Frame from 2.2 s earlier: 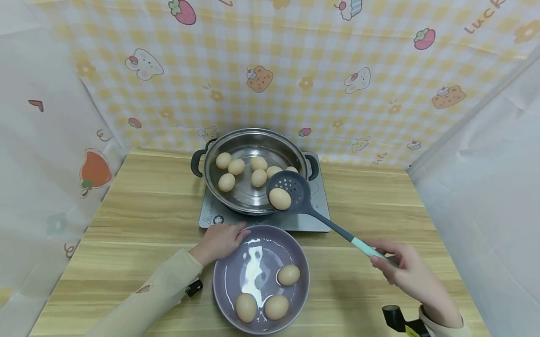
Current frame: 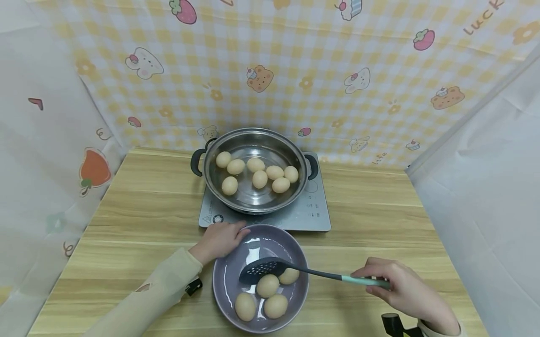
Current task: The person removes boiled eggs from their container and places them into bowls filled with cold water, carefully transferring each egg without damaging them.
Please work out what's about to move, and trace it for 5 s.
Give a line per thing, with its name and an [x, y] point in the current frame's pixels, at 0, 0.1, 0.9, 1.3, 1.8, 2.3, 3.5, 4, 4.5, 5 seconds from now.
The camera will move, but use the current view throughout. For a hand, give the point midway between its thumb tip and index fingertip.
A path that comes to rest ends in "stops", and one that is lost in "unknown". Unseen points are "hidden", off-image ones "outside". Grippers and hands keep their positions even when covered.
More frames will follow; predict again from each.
gray slotted spoon with mint handle: [305, 271] [305, 271] [301, 245] [286, 204] [270, 189] [266, 195] [270, 207] [274, 207] [281, 210] [299, 218]
brown egg: [229, 185] [229, 185] [229, 185] [229, 185] [229, 185] [227, 192] [240, 198] [241, 197] [246, 196] [263, 207]
right hand: [357, 288] [356, 287] [355, 270] [329, 239] [300, 225] [295, 227] [302, 233] [305, 233] [315, 234] [344, 247]

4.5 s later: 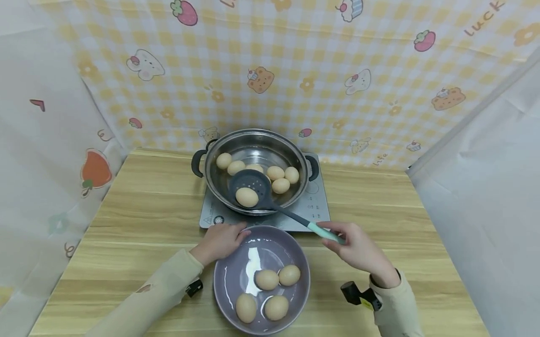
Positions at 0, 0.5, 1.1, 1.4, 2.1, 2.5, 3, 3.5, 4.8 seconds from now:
gray slotted spoon with mint handle: [282, 211] [300, 219] [317, 238] [318, 247] [318, 251] [318, 249] [316, 227] [307, 185] [291, 208]
brown egg: [246, 197] [264, 208] [279, 237] [280, 249] [282, 260] [261, 256] stops
brown egg: [264, 184] [264, 184] [264, 184] [264, 184] [264, 184] [264, 184] [264, 184] [264, 184] [258, 204]
right hand: [316, 235] [345, 248] [370, 275] [371, 282] [368, 282] [369, 280] [370, 263] [342, 222] [331, 233]

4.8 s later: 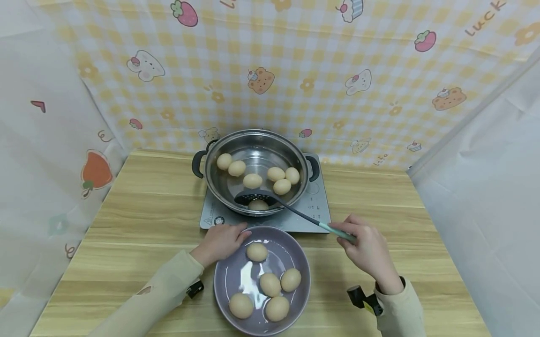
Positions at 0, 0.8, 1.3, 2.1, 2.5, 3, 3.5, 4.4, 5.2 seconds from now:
gray slotted spoon with mint handle: [291, 209] [290, 209] [287, 209] [298, 211] [315, 217] [329, 235] [328, 247] [327, 246] [327, 239]
brown egg: [258, 205] [252, 202] [248, 200] [261, 196] [278, 201] [290, 222] [286, 244] [287, 251] [271, 269]
right hand: [332, 234] [326, 235] [323, 238] [335, 241] [358, 250] [379, 270] [379, 278] [378, 273] [382, 268]

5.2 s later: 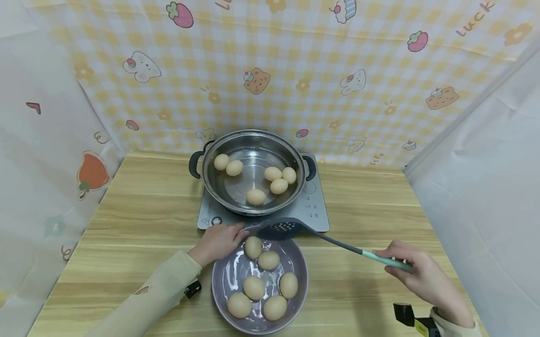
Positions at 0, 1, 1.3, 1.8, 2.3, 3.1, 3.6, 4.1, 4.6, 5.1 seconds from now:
gray slotted spoon with mint handle: [323, 237] [296, 198] [293, 202] [289, 209] [286, 207] [284, 209] [290, 211] [304, 217] [314, 235] [306, 253]
brown egg: [256, 197] [256, 197] [255, 204] [252, 205] [249, 203] [246, 197] [250, 195] [263, 203] [272, 226] [261, 254]
right hand: [377, 265] [333, 227] [331, 229] [328, 235] [325, 236] [321, 236] [327, 237] [347, 248] [365, 270] [359, 280]

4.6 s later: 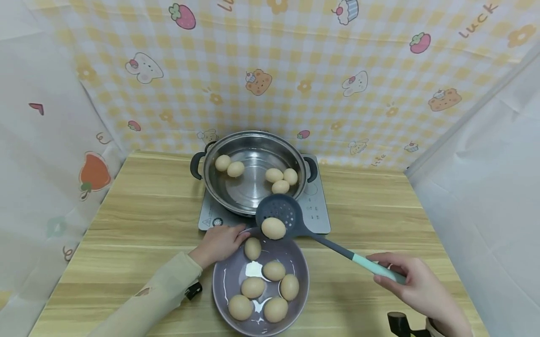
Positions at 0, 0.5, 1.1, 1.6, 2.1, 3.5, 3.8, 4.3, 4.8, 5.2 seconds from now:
gray slotted spoon with mint handle: [316, 237] [307, 255] [304, 257] [303, 253] [306, 235] [296, 193] [292, 200] [288, 210] [283, 209] [280, 211]
brown egg: [273, 227] [262, 256] [262, 263] [263, 271] stops
brown egg: [274, 175] [274, 175] [274, 175] [274, 175] [274, 175] [264, 192] [259, 201] [255, 206] [246, 205] [238, 199]
right hand: [367, 272] [360, 283] [353, 282] [354, 278] [361, 261] [331, 216] [330, 224] [328, 235] [322, 238] [315, 238]

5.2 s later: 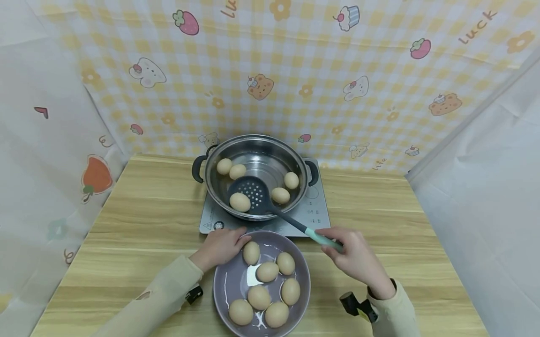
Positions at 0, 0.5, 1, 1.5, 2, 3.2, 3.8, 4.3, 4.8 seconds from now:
gray slotted spoon with mint handle: [282, 214] [282, 215] [288, 215] [310, 221] [309, 247] [297, 255] [297, 250] [305, 207] [304, 206]
brown egg: [240, 202] [242, 198] [248, 197] [268, 205] [261, 242] [252, 266] [235, 273] stops
brown egg: [280, 196] [280, 196] [280, 196] [280, 196] [280, 196] [280, 196] [280, 196] [280, 196] [269, 208]
right hand: [316, 242] [314, 242] [324, 242] [355, 253] [364, 275] [351, 277] [353, 270] [350, 244] [343, 231]

